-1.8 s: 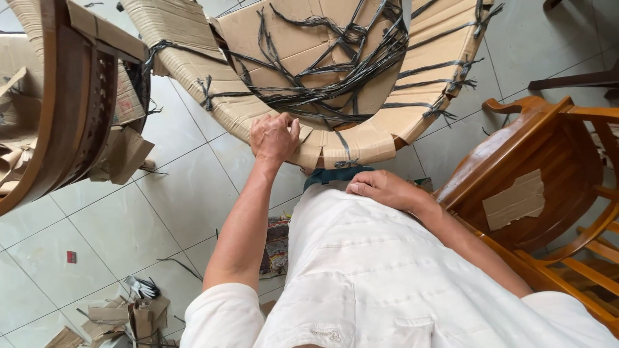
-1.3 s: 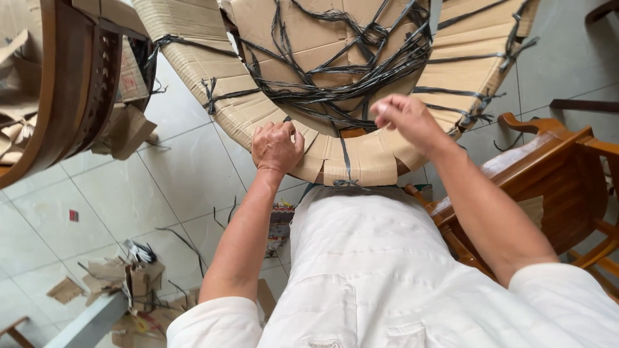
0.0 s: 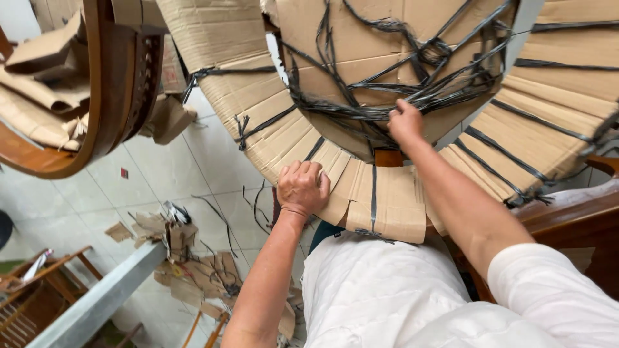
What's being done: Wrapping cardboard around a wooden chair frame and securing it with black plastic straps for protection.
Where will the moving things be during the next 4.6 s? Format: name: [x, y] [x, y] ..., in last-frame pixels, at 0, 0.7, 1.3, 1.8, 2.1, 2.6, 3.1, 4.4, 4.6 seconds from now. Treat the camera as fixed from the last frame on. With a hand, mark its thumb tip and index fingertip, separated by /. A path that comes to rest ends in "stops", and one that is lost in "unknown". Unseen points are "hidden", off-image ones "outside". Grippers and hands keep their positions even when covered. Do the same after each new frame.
black plastic strap: [399, 106] [380, 146] [354, 179] [354, 168] [341, 164] [329, 195] [330, 197] [410, 271] [409, 235]
left hand: [323, 175]/[319, 174] [327, 177]/[327, 166] [310, 135]/[320, 130] [326, 138]/[329, 119] [345, 179]/[354, 159] [328, 178]/[339, 162] [314, 133]/[325, 148] [423, 200]/[419, 200] [417, 183]/[412, 174]
right hand: [393, 111]/[397, 99] [375, 157]/[373, 142] [353, 210]/[358, 185] [360, 214]/[361, 195] [356, 196]/[363, 179] [334, 208]/[320, 207] [344, 238]/[336, 233] [432, 282]/[425, 274] [434, 245]/[424, 244]

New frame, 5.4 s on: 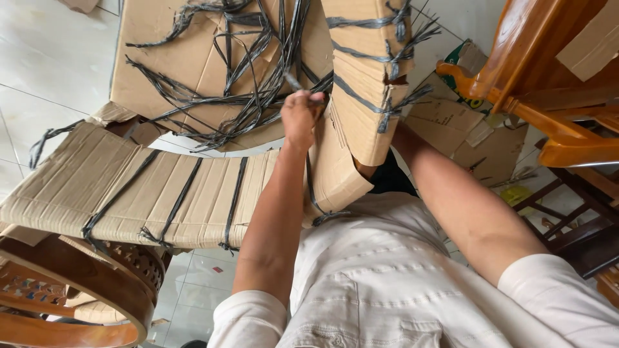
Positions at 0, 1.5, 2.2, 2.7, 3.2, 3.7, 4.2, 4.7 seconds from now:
black plastic strap: [302, 93] [384, 163] [380, 165] [387, 175] [402, 157] [377, 163] [366, 149] [365, 154]
left hand: [303, 91]/[308, 92] [379, 159]/[379, 151] [383, 162]/[387, 160] [384, 171]/[380, 173] [383, 151]/[375, 151] [382, 158]/[371, 171] [364, 128]/[356, 140] [368, 137]/[361, 122]
right hand: [370, 125]/[371, 136] [404, 166]/[393, 166] [390, 187]/[384, 175] [404, 182]/[404, 190] [463, 160]/[457, 166] [380, 169]/[384, 150] [374, 164]/[377, 156] [372, 170]/[369, 170]

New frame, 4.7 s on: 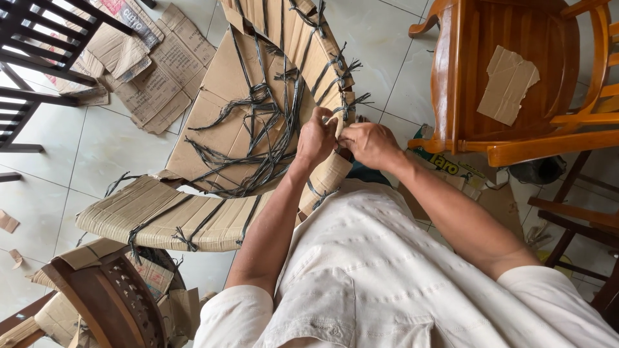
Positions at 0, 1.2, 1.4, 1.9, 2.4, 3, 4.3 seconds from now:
black plastic strap: [339, 133] [362, 135] [366, 135] [353, 128] [342, 123] [346, 123] [346, 129]
left hand: [338, 119]/[333, 116] [347, 131]/[352, 131] [352, 130]/[353, 134] [354, 138]/[355, 135] [351, 130]/[352, 131] [346, 137]/[340, 115] [342, 138]/[343, 134]
right hand: [345, 140]/[344, 144] [390, 137]/[390, 143] [391, 135]/[393, 144] [363, 114]/[356, 111] [354, 126]/[350, 128] [350, 126]/[354, 124] [351, 135]/[348, 136]

